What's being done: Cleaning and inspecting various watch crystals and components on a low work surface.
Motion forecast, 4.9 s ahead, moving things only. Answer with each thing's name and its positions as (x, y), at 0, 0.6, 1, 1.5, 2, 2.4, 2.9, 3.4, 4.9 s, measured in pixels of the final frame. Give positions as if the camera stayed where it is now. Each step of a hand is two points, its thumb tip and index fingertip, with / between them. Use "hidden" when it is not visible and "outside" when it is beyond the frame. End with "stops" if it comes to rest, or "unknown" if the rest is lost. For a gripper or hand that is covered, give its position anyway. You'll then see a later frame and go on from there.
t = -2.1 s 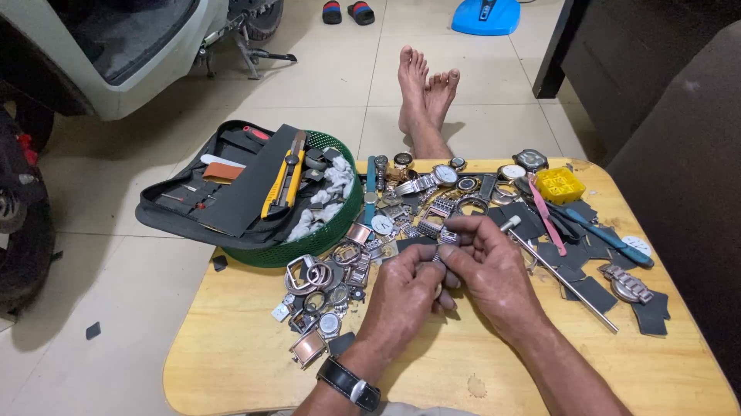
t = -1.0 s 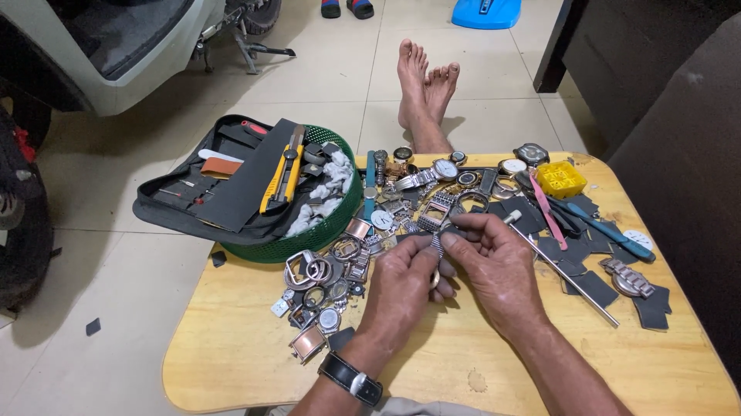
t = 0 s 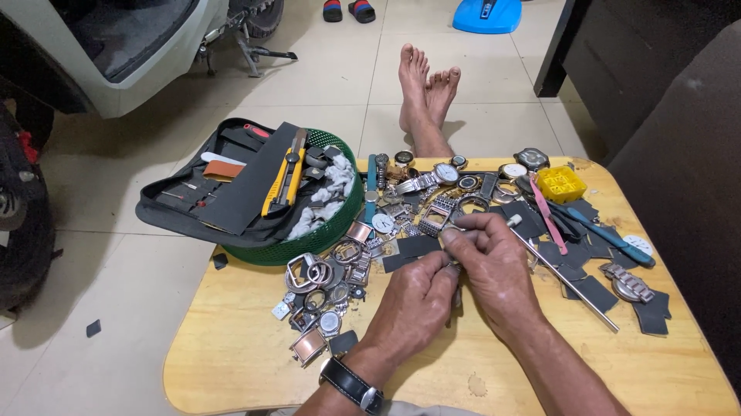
silver metal link-band wristwatch: (452, 265) (451, 260) (440, 250) (439, 263) (440, 256) (434, 258) (438, 256) (443, 257) (436, 262)
left hand: (451, 271)/(461, 290) (450, 272)/(459, 288) (439, 254)/(452, 257) (437, 267)/(460, 258) (444, 264)/(452, 260) (440, 265)/(453, 253) (443, 261)/(452, 260) (440, 261)/(452, 256) (443, 269)/(456, 260)
right hand: (450, 239)/(455, 223) (450, 237)/(456, 228) (450, 240)/(459, 233) (445, 251)/(443, 236) (454, 245)/(455, 233) (442, 249)/(449, 230) (449, 239)/(459, 218) (449, 237)/(453, 238) (446, 245)/(447, 233)

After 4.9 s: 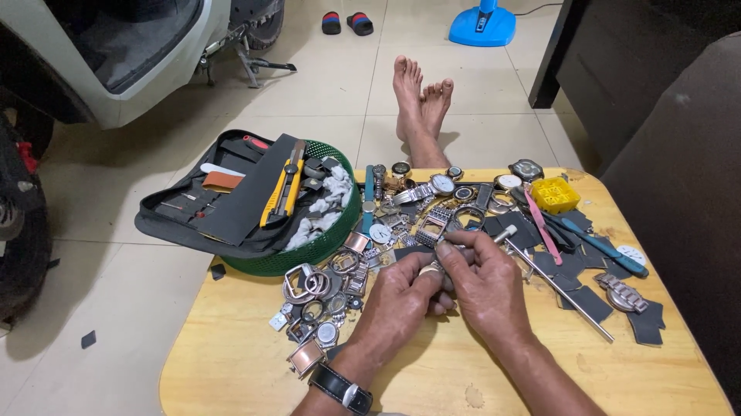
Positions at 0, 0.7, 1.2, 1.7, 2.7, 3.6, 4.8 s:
silver metal link-band wristwatch: (432, 269) (423, 268) (422, 268) (431, 272) (433, 271) (452, 270) (446, 267)
left hand: (438, 276)/(452, 267) (434, 280)/(442, 257) (431, 276)/(435, 238) (436, 288)/(428, 229) (438, 281)/(450, 274) (450, 281)/(460, 289) (445, 277)/(452, 285)
right hand: (441, 253)/(443, 241) (438, 255)/(446, 252) (438, 257)/(447, 256) (436, 258)/(448, 238) (448, 259)/(451, 235) (455, 247)/(457, 228) (453, 257)/(450, 233)

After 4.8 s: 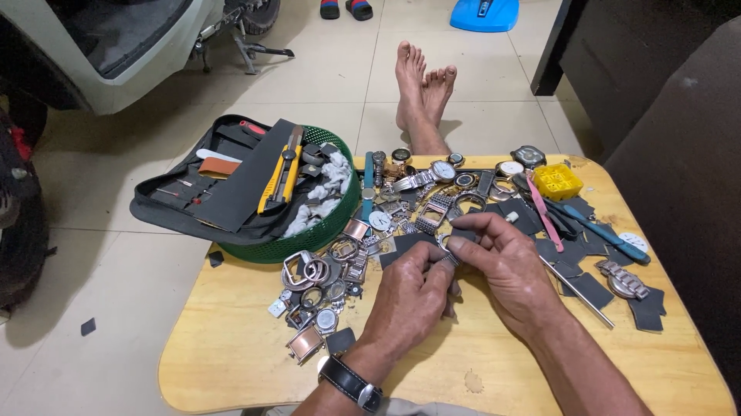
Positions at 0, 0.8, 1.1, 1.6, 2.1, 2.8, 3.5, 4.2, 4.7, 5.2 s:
left hand: (448, 267)/(455, 274) (445, 264)/(456, 268) (447, 265)/(457, 271) (443, 261)/(455, 265) (449, 268)/(457, 274) (440, 261)/(451, 253) (441, 263)/(454, 246) (443, 262)/(460, 250) (441, 261)/(458, 250) (442, 263)/(455, 268)
right hand: (457, 246)/(454, 222) (449, 245)/(447, 232) (457, 240)/(457, 225) (450, 245)/(451, 227) (452, 240)/(451, 230) (449, 242)/(453, 230) (451, 243)/(453, 233) (444, 244)/(450, 228) (450, 241)/(454, 239) (449, 241)/(459, 247)

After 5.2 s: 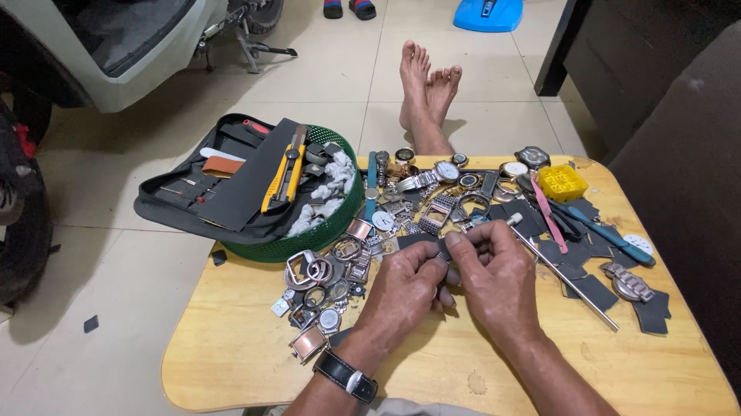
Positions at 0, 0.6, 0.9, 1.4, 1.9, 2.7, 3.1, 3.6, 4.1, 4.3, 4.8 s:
left hand: (443, 264)/(456, 269) (441, 266)/(459, 262) (440, 265)/(457, 253) (436, 259)/(455, 251) (437, 261)/(456, 254) (434, 269)/(454, 254) (435, 262)/(451, 258) (430, 260)/(448, 250) (438, 261)/(455, 260) (435, 258)/(451, 254) (433, 257)/(449, 252)
right hand: (451, 242)/(460, 248) (447, 247)/(457, 256) (451, 248)/(454, 235) (451, 249)/(453, 238) (453, 245)/(460, 244) (446, 249)/(453, 247) (459, 241)/(468, 237) (450, 249)/(455, 245) (457, 249)/(467, 222) (450, 257)/(450, 243) (448, 251)/(454, 244)

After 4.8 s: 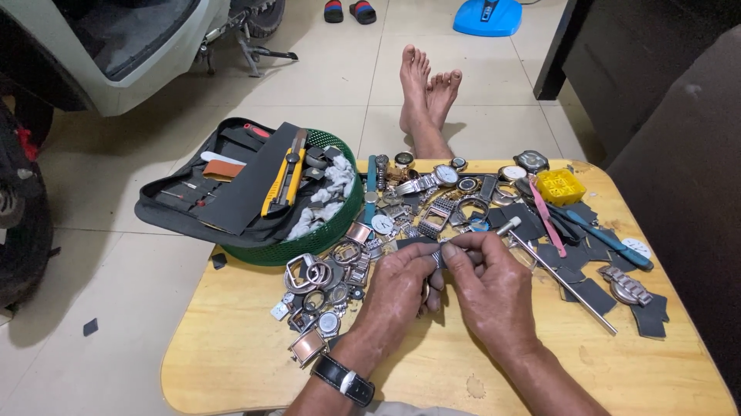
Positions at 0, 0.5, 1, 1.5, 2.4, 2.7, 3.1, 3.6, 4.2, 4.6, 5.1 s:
right hand: (447, 254)/(453, 247) (449, 248)/(453, 239) (454, 246)/(460, 241) (450, 247)/(454, 244) (443, 255)/(447, 246) (443, 251)/(449, 242) (455, 253)/(460, 229) (457, 245)/(459, 226) (455, 250)/(448, 221) (451, 247)/(448, 226) (455, 248)/(462, 234)

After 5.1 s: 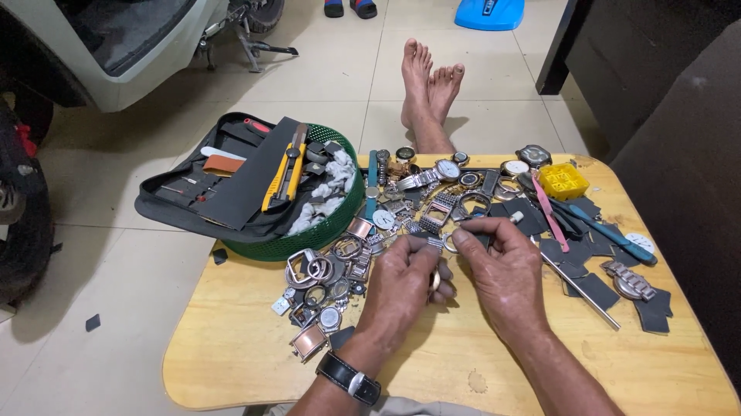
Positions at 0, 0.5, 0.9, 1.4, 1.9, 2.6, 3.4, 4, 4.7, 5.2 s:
silver metal link-band wristwatch: (435, 257) (440, 271) (455, 262) (443, 255) (457, 264) (452, 256) (454, 259) (450, 255) (454, 258) (447, 255)
left hand: (435, 253)/(440, 255) (437, 261)/(458, 254) (452, 273)/(450, 241) (448, 265)/(438, 224) (445, 274)/(454, 245) (451, 266)/(452, 267) (454, 268)/(460, 271) (444, 263)/(457, 265) (448, 264)/(460, 272) (439, 258)/(454, 265)
right hand: (457, 242)/(463, 228) (444, 250)/(455, 227) (461, 239)/(469, 224) (452, 249)/(455, 215) (464, 232)/(470, 215) (460, 240)/(456, 222) (462, 241)/(461, 223) (460, 241)/(459, 218) (457, 234)/(458, 217) (454, 247)/(452, 218)

